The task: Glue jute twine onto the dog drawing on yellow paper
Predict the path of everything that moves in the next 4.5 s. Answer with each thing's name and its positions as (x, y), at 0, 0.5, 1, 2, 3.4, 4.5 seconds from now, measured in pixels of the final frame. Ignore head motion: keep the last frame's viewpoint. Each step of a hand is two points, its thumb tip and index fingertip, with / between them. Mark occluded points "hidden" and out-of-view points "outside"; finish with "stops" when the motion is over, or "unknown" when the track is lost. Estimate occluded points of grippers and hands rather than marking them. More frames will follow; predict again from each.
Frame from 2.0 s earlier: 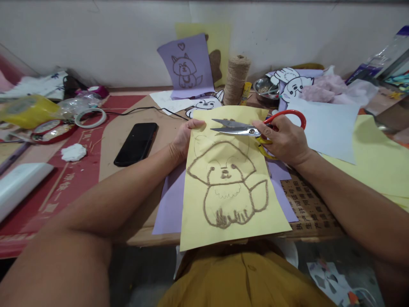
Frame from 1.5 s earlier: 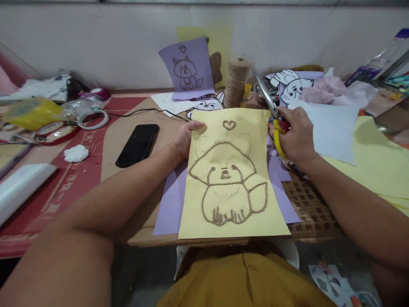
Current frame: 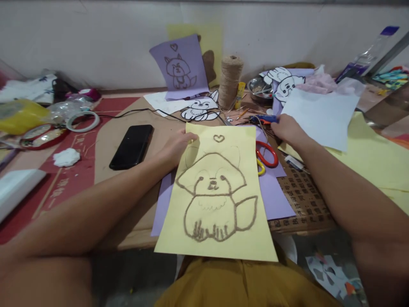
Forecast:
blue hot glue gun: (272, 119) (277, 100) (274, 90) (248, 120) (243, 134) (242, 136)
left hand: (200, 138)/(196, 136) (199, 142)/(199, 137) (196, 146)/(190, 126) (207, 156)/(210, 156) stops
right hand: (271, 126)/(271, 126) (274, 120)/(274, 114) (268, 110)/(280, 96) (246, 132)/(247, 132) (241, 147)/(242, 143) (241, 148)/(241, 142)

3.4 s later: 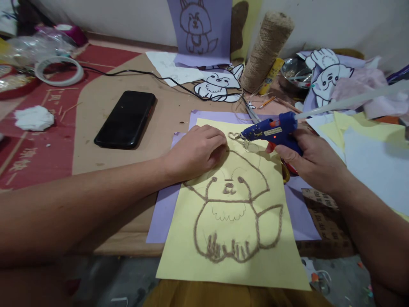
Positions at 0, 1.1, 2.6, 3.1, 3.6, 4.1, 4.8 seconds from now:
blue hot glue gun: (276, 130) (274, 131) (274, 132) (276, 132) (276, 132) (320, 104) (338, 105)
left hand: (223, 148)/(226, 150) (223, 148)/(226, 150) (223, 149)/(226, 150) (222, 148)/(225, 150) (223, 148)/(226, 150) (220, 148)/(222, 147) (223, 150)/(228, 142)
right hand: (272, 146)/(269, 140) (272, 147)/(268, 139) (271, 148)/(265, 134) (272, 149)/(266, 137) (272, 147)/(268, 140) (299, 124)/(302, 121) (313, 114)/(314, 111)

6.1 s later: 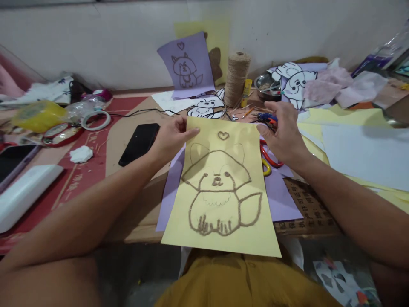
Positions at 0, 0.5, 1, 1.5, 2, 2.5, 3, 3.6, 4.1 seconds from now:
yellow paper with twine dog drawing: (220, 184) (232, 173) (236, 170) (236, 165) (238, 172) (235, 167) (239, 175) stops
left hand: (205, 131)/(198, 126) (194, 112)/(208, 115) (198, 122)/(213, 120) (198, 127)/(211, 124) (204, 128)/(218, 126) (199, 126)/(214, 125) (202, 129)/(218, 129) stops
right hand: (258, 128)/(262, 106) (254, 118)/(263, 104) (235, 109)/(223, 98) (250, 99)/(247, 104) (224, 126)/(225, 135) (294, 63)/(289, 78) (230, 125)/(225, 128) (238, 124)/(234, 128) (240, 117)/(234, 112)

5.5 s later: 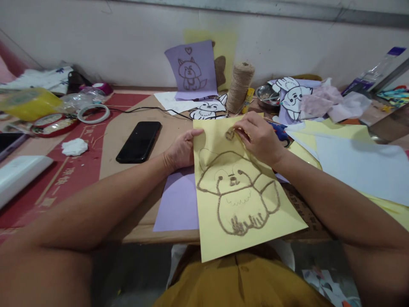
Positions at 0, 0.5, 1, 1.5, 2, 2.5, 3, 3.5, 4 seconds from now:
yellow paper with twine dog drawing: (238, 183) (233, 177) (235, 179) (236, 184) (234, 175) (232, 165) (238, 173) (242, 182) (236, 174)
left hand: (200, 131)/(221, 138) (194, 127)/(213, 126) (195, 128)/(215, 128) (198, 129)/(220, 132) (195, 128)/(213, 126) (193, 125)/(207, 123) (197, 125)/(216, 125) (203, 130)/(224, 134) (196, 127)/(216, 127)
right hand: (236, 130)/(233, 133) (260, 103)/(260, 108) (244, 120)/(238, 122) (236, 132)/(233, 134) (246, 117)/(250, 120) (300, 82)/(304, 96) (238, 127)/(233, 128) (233, 133)/(230, 139) (260, 103)/(261, 109)

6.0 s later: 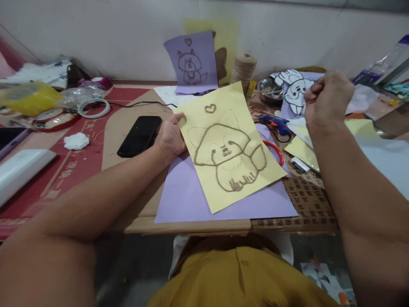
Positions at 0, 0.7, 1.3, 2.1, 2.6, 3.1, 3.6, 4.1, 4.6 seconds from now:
yellow paper with twine dog drawing: (227, 149) (197, 106) (213, 96) (212, 117) (215, 124) (225, 133) (224, 131) (218, 126) (221, 130)
left hand: (185, 114)/(199, 110) (141, 77)/(151, 56) (161, 85)/(185, 86) (184, 109)/(199, 107) (190, 115)/(202, 114) (200, 118)/(213, 117) (199, 121)/(209, 117) (193, 118)/(204, 116) (197, 120)/(208, 118)
right hand: (320, 66)/(324, 82) (301, 68)/(289, 95) (247, 107)/(245, 114) (239, 124)/(234, 116) (260, 99)/(259, 107) (234, 129)/(228, 130) (254, 109)/(256, 110) (348, 68)/(348, 82) (236, 130)/(228, 130)

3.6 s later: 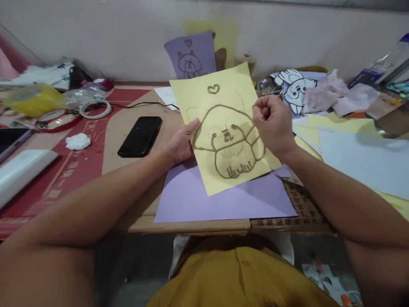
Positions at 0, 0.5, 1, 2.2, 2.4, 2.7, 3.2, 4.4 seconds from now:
yellow paper with twine dog drawing: (224, 130) (218, 126) (221, 130) (221, 135) (222, 136) (221, 133) (215, 127) (211, 121)
left hand: (199, 121)/(209, 117) (193, 118)/(204, 116) (197, 120)/(208, 118) (199, 121)/(209, 120) (201, 121)/(208, 119) (199, 122)/(203, 118) (192, 119)/(197, 115) (187, 115)/(198, 112)
right hand: (254, 109)/(255, 110) (348, 67)/(348, 81) (236, 130)/(228, 129) (232, 136)/(231, 142) (235, 138)/(232, 141) (239, 137)/(240, 136) (288, 108)/(293, 118) outside/(398, 242)

